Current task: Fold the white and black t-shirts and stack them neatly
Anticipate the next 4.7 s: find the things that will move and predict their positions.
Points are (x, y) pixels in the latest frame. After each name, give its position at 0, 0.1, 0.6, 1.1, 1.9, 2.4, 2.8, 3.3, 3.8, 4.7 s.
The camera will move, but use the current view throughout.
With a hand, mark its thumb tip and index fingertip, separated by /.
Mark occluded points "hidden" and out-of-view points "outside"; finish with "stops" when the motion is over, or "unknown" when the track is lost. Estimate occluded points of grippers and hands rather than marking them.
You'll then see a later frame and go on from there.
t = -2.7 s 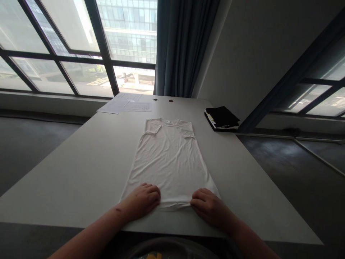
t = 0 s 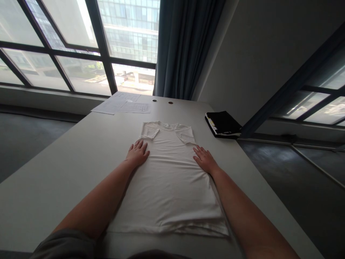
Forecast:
white t-shirt: (168, 175) (169, 175) (167, 175) (167, 174) (167, 163) (167, 167) (165, 170) (165, 172) stops
left hand: (148, 152)/(147, 144) (146, 155)/(145, 147) (139, 150)/(139, 140) (146, 139)/(147, 132) (144, 146)/(147, 140) (142, 187)/(145, 173) (136, 192)/(141, 178) (154, 206)/(159, 191) (163, 218)/(170, 194) (165, 228)/(169, 222)
right hand: (194, 157)/(193, 149) (195, 158)/(193, 150) (196, 157)/(194, 150) (196, 147)/(193, 139) (191, 160)/(187, 152) (195, 190)/(190, 177) (197, 196)/(192, 182) (194, 206)/(190, 187) (186, 218)/(181, 196) (200, 232)/(190, 221)

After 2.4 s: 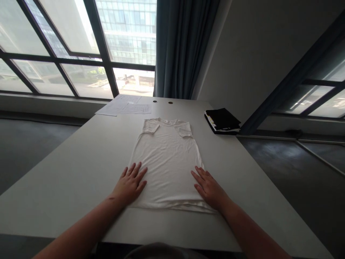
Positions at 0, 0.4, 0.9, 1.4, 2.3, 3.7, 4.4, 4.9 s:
white t-shirt: (168, 163) (167, 165) (166, 167) (166, 167) (167, 168) (160, 166) (171, 172) (172, 169)
left hand: (145, 181)/(147, 169) (140, 186)/(144, 173) (157, 197)/(161, 184) (166, 208)/(172, 187) (167, 217)/(171, 212) (119, 198)/(118, 200) (152, 214)/(154, 206) (149, 215)/(152, 196)
right hand: (196, 184)/(191, 172) (198, 189)/(192, 176) (194, 198)/(190, 180) (187, 209)/(182, 189) (200, 220)/(191, 211) (142, 127)/(144, 125) (164, 124)/(164, 125) (162, 126)/(162, 123)

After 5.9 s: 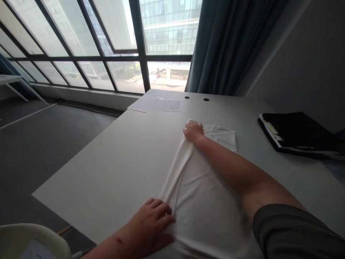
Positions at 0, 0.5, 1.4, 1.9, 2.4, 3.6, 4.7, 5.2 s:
white t-shirt: (204, 189) (207, 197) (207, 192) (201, 181) (206, 182) (196, 184) stops
left hand: (173, 239)/(174, 226) (167, 230)/(167, 232) (187, 219)/(189, 196) (183, 213)/(183, 186) (218, 251)/(226, 242) (180, 257)/(196, 224) (179, 255)/(191, 254) (157, 232)/(176, 221)
right hand: (184, 130)/(187, 128) (195, 144)/(193, 139) (183, 144)/(187, 136) (186, 130)/(188, 125) (235, 140)/(234, 136) (202, 134)/(203, 129) outside/(195, 247) (237, 255)/(213, 226)

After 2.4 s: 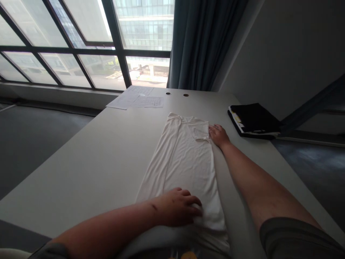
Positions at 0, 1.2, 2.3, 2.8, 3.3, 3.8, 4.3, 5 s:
white t-shirt: (186, 169) (176, 171) (174, 172) (175, 172) (175, 178) (177, 171) stops
left hand: (193, 222)/(200, 213) (163, 235)/(175, 204) (161, 233)/(172, 230) (141, 219)/(158, 206) (145, 226)/(164, 231) (159, 185)/(162, 180) (155, 175)/(157, 170) (148, 199)/(150, 187)
right hand: (209, 130)/(208, 126) (181, 127)/(182, 122) (186, 232)/(175, 223) (209, 222)/(190, 203) (194, 237)/(181, 223) (199, 188)/(195, 180) (201, 184)/(198, 179) (202, 211)/(202, 210)

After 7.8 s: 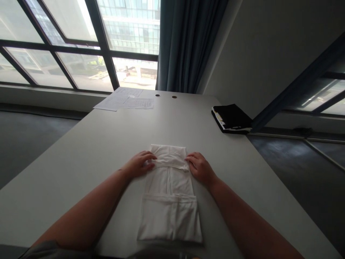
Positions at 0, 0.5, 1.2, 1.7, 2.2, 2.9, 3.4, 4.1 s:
white t-shirt: (169, 191) (169, 186) (169, 189) (170, 188) (172, 197) (173, 178) (174, 176) (176, 177)
left hand: (155, 164)/(157, 160) (156, 158)/(155, 147) (143, 243)/(151, 221) (145, 219)/(157, 209) (142, 222)/(147, 218) (158, 158)/(161, 152) (165, 169)/(163, 156) (178, 176)/(182, 165)
right hand: (189, 162)/(183, 160) (179, 162)/(179, 150) (196, 246)/(189, 223) (195, 214)/(188, 208) (209, 229)/(206, 231) (192, 162)/(192, 154) (183, 168)/(186, 157) (189, 164)/(190, 156)

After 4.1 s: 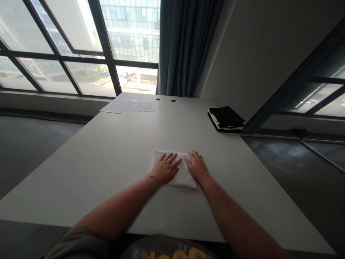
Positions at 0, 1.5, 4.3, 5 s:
white t-shirt: (176, 170) (172, 175) (229, 112) (231, 113)
left hand: (177, 168)/(181, 158) (172, 160)/(170, 160) (187, 149)/(185, 140) (162, 139)/(158, 133)
right hand: (187, 159)/(188, 153) (184, 159)/(186, 150) (225, 125)/(231, 122) (195, 145)/(200, 139)

